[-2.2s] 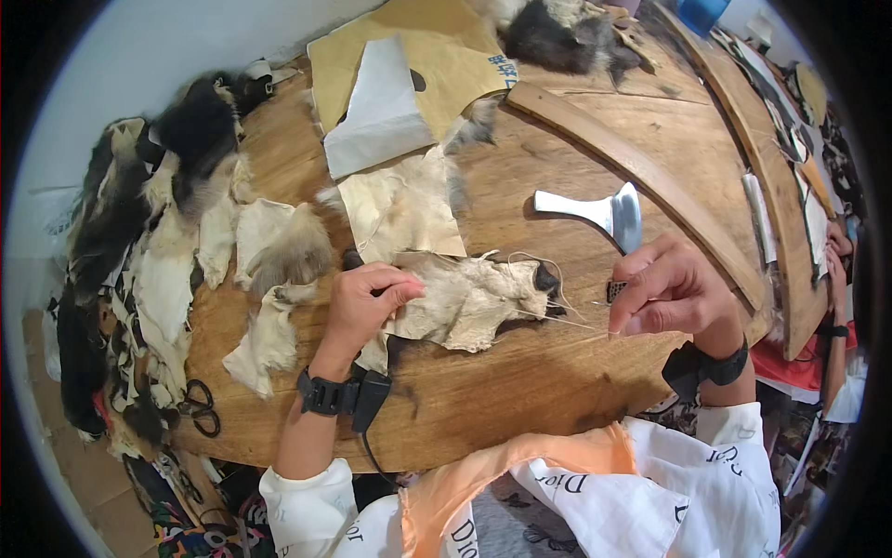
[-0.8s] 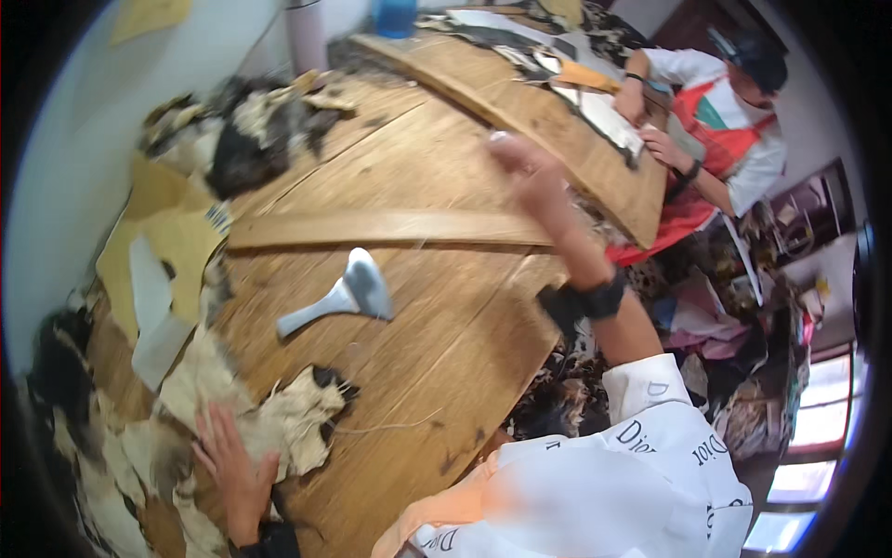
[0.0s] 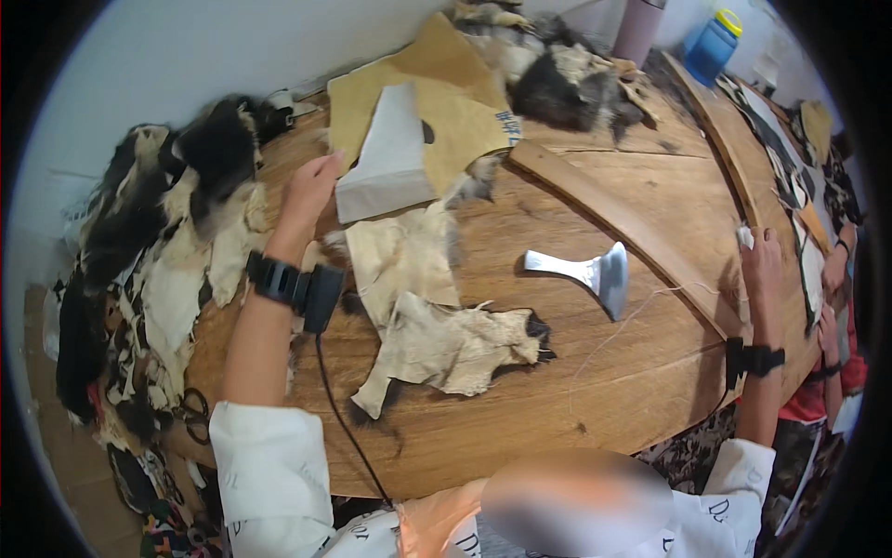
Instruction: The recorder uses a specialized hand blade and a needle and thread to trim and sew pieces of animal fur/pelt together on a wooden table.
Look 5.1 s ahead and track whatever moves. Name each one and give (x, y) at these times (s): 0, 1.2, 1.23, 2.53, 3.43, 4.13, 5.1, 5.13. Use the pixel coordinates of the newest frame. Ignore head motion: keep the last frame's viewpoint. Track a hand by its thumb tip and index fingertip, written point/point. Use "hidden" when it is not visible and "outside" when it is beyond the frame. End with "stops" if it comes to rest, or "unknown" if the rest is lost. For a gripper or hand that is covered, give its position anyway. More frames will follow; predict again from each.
silver hand blade: (588, 273) (581, 242) (579, 243) (421, 342) (439, 361) (410, 338) (422, 338) (422, 339)
needle and white thread: (627, 321) (649, 291) stops
tan paper pattern: (415, 119) (395, 217) (397, 218) (402, 205) stops
left hand: (340, 155)/(340, 168) (418, 393)/(430, 371) (418, 394)/(430, 373) (386, 349)/(388, 345) (413, 413)/(409, 380) (417, 320)/(429, 324) (449, 326)/(443, 327) (450, 325)/(443, 325)
right hand: (748, 241)/(751, 241) (591, 243)/(578, 221) (588, 244)/(575, 221) (407, 340)/(402, 336) (409, 385)/(421, 371) (478, 310)/(488, 297) (472, 308)/(471, 302) (472, 308)/(470, 302)

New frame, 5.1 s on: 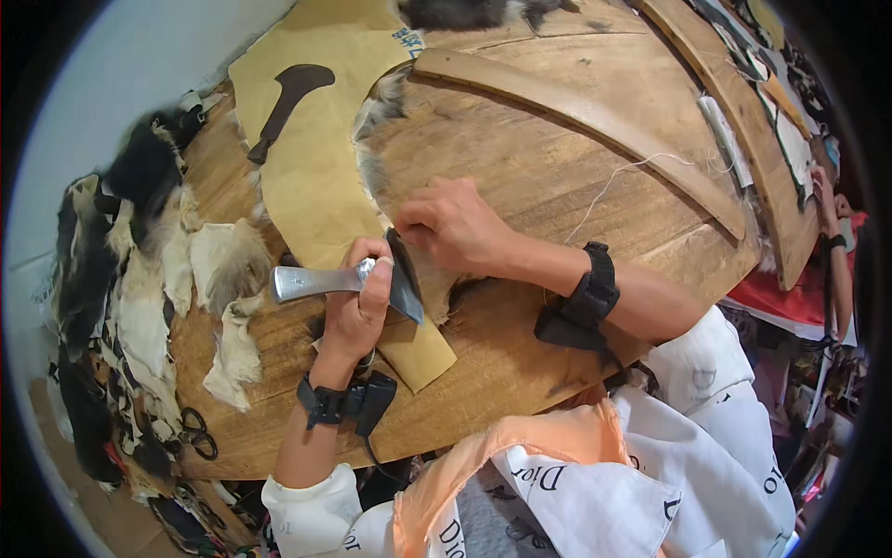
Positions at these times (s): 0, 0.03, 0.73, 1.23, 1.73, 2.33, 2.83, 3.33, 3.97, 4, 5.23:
silver hand blade: (357, 280) (357, 282) (381, 316) (397, 333) (398, 344) (403, 169) (507, 179) (367, 272) (363, 283) (367, 283) (530, 228)
tan paper pattern: (314, 146) (314, 146) (314, 146) (314, 146) (314, 146) (336, 171) (317, 113) (324, 114) stops
small cream offcut with dark fur: hidden hidden (328, 352) (328, 352) (328, 352) (328, 352) (328, 352) (328, 352) (328, 352) (328, 352) (378, 363)
black fur offcut: hidden hidden (438, 282) (501, 322) (632, 321) stops
left hand: (387, 260)/(385, 263) (387, 259)/(385, 262) (404, 298)/(403, 307) (440, 330)/(422, 317) (449, 341)/(427, 318) (365, 347)/(382, 336) (316, 321)/(297, 270) (457, 345)/(427, 311) (436, 323)/(429, 312) (433, 324)/(427, 314) (376, 378)/(371, 373)
right hand: (416, 236)/(412, 230) (415, 236)/(411, 230) (429, 239)/(424, 234) (539, 371)/(540, 377) (564, 396)/(542, 349) (403, 191)/(416, 195) (503, 131)/(461, 153) (387, 308)/(382, 307) (383, 314)/(375, 313) (384, 314)/(376, 312) (497, 247)/(486, 265)

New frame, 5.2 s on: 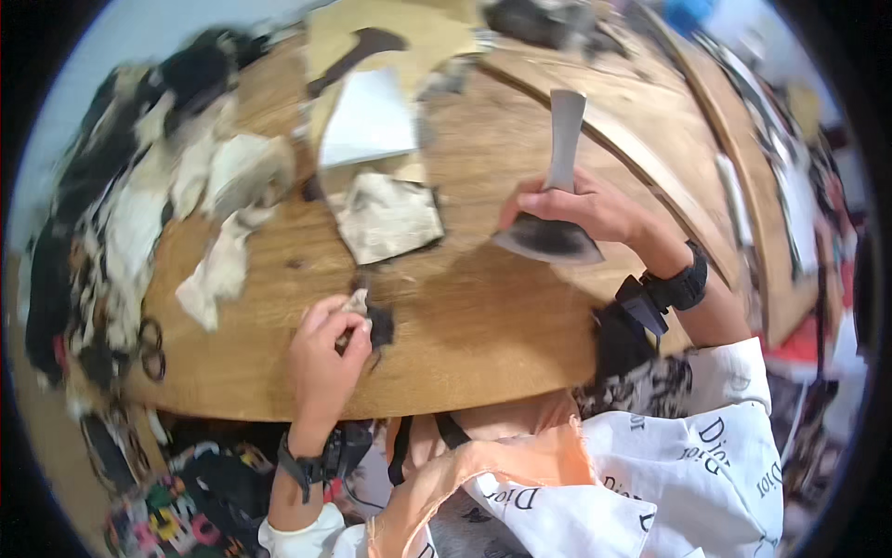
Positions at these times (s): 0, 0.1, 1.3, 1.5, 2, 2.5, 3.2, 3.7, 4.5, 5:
silver hand blade: (557, 195) (631, 257) (603, 185) (605, 180) (607, 158) stops
tan paper pattern: (383, 77) (383, 77) (383, 77) (383, 77) (401, 68) (392, 57) (384, 56) stops
sewn patchwork fur panel: (387, 212) (387, 212) (387, 212) (387, 212) (400, 228) (390, 223) (368, 183) stops
small cream offcut with dark fur: (365, 314) (406, 318) (604, 333) stops
cream pelt with grey-tan fur: (248, 173) (248, 173) (248, 173) (248, 173) (248, 173) (248, 173) (248, 173) (248, 173) (157, 166) (195, 231)
left hand: (360, 328)/(355, 323) (402, 334)/(398, 326) (274, 83)/(275, 93) (294, 86)/(295, 92) (322, 70)/(308, 64) (320, 67)/(299, 52) (150, 205)/(154, 203) (208, 202)/(207, 202) (139, 187)/(139, 172) (147, 243)/(152, 230)
right hand: (523, 208)/(505, 230) (598, 259)/(578, 276) (610, 210)/(609, 189) (608, 212)/(607, 185) (482, 31)/(494, 28) (463, 36)/(487, 22) (573, 84)/(571, 67) (620, 164)/(618, 141) (340, 172)/(320, 95) (272, 195)/(270, 187)

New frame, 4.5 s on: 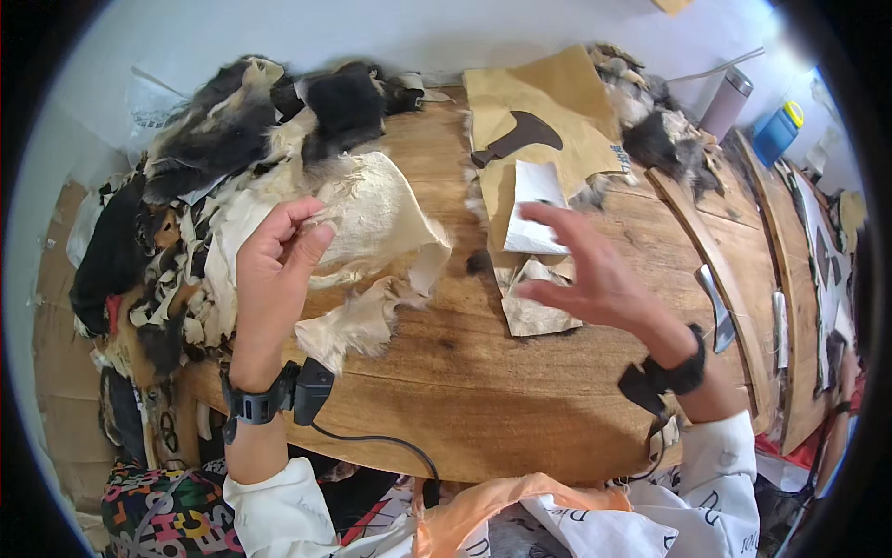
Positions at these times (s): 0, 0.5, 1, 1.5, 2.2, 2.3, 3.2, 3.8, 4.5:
silver hand blade: (718, 310) (718, 310) (718, 310) (718, 310) (715, 292) (713, 290) (706, 304) (654, 310) (489, 365)
cream pelt with grey-tan fur: (376, 223) (376, 288) (460, 358) (501, 367) (511, 370) (508, 370) (528, 382) (468, 377) (452, 406)
left hand: (331, 226)/(327, 205) (306, 274)/(310, 260) (366, 366)/(373, 354) (471, 418)/(477, 392) (458, 400)/(469, 385) (453, 397)/(465, 383) (473, 391)/(479, 378) (424, 355)/(423, 359) (443, 378)/(442, 374)
right hand: (533, 286)/(532, 212) (466, 283)/(461, 273) (536, 411)/(523, 390) (592, 421)/(577, 399) (706, 311)/(714, 292) (704, 305)/(713, 288) (698, 302)/(700, 280) (675, 278)/(643, 269) (477, 354)/(462, 353)

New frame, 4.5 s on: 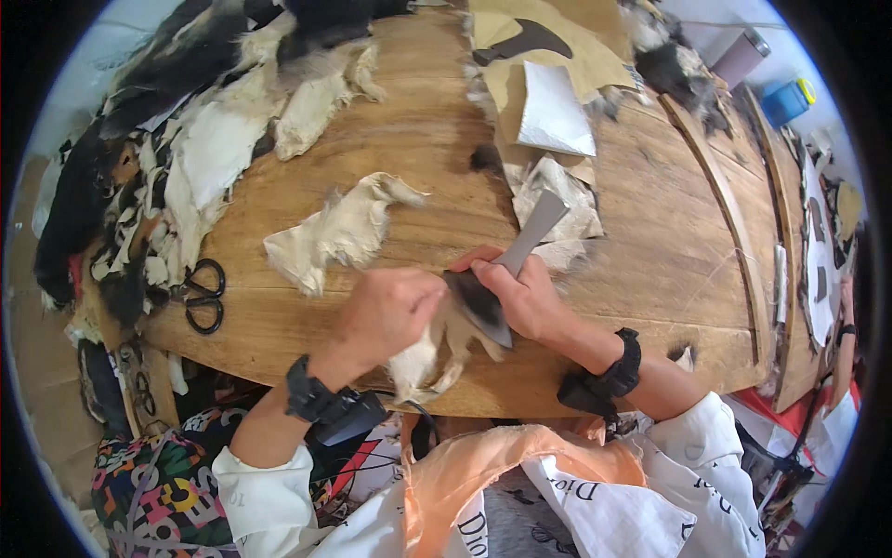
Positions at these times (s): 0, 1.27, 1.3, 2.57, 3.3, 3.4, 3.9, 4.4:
silver hand blade: (505, 272) (681, 226) (684, 227) (680, 228) (691, 245) stops
cream pelt with grey-tan fur: (453, 328) (516, 289) (522, 274) (545, 285) (551, 289) (551, 283) (547, 277) (546, 273)
left hand: (444, 293)/(441, 289) (472, 307)/(465, 291) (473, 299)/(468, 282) (489, 304)/(502, 292) (507, 272)/(501, 278) (504, 261)/(492, 259) (500, 250)/(493, 242) (491, 178)/(486, 173)
right hand: (482, 264)/(462, 265) (669, 235)/(674, 219) (670, 234)/(675, 216) (662, 233)/(671, 204) (614, 260)/(612, 256) (611, 253)/(611, 249) (609, 247)/(615, 241) (639, 218)/(636, 210)

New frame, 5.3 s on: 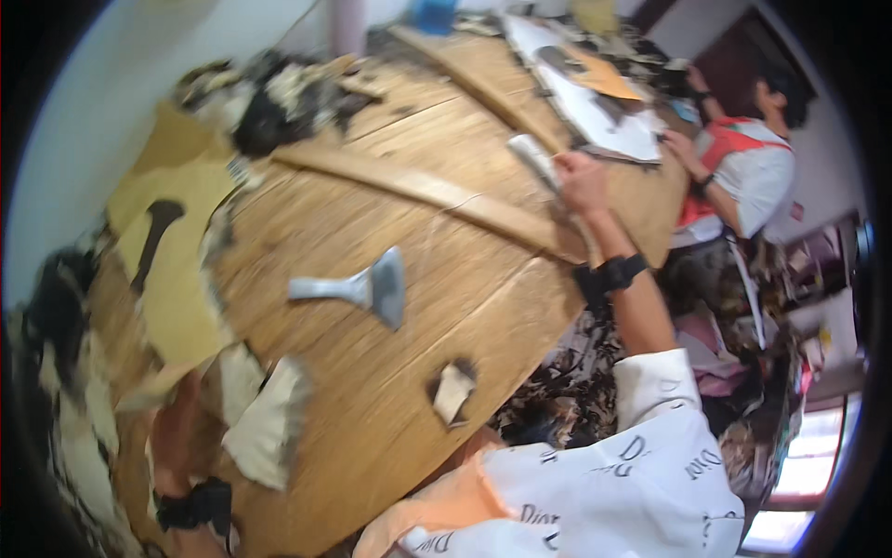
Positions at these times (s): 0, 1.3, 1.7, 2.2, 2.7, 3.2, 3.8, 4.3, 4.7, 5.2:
needle and white thread: (453, 212) (339, 294) (316, 305) (329, 295) (341, 281) (336, 284) (334, 282) (325, 290) (303, 303) (313, 346)
sewn patchwork fur panel: (234, 379) (234, 379) (234, 379) (234, 379) (222, 369) (222, 366) (221, 367) (219, 365) (223, 362) (231, 362)
cream pelt with grey-tan fur: (269, 425) (282, 421) (279, 429) (281, 431) (280, 419) (272, 416) (272, 412) (272, 425) (275, 426) (283, 442)
left hand: (195, 384)/(192, 368) (258, 410)/(248, 392) (254, 443)/(244, 430) (248, 421)/(241, 409) (256, 406)/(251, 395) (254, 402)/(251, 390) (256, 400)/(250, 390) (248, 401)/(251, 388) stops
right hand: (561, 164)/(557, 157) (281, 380)/(266, 377) (280, 388)/(262, 378) (280, 391)/(264, 380) (280, 392)/(268, 382) (275, 384)/(255, 379) (268, 369)/(264, 366) (269, 391)/(255, 365) (274, 392)/(247, 379) (277, 429)/(265, 428)

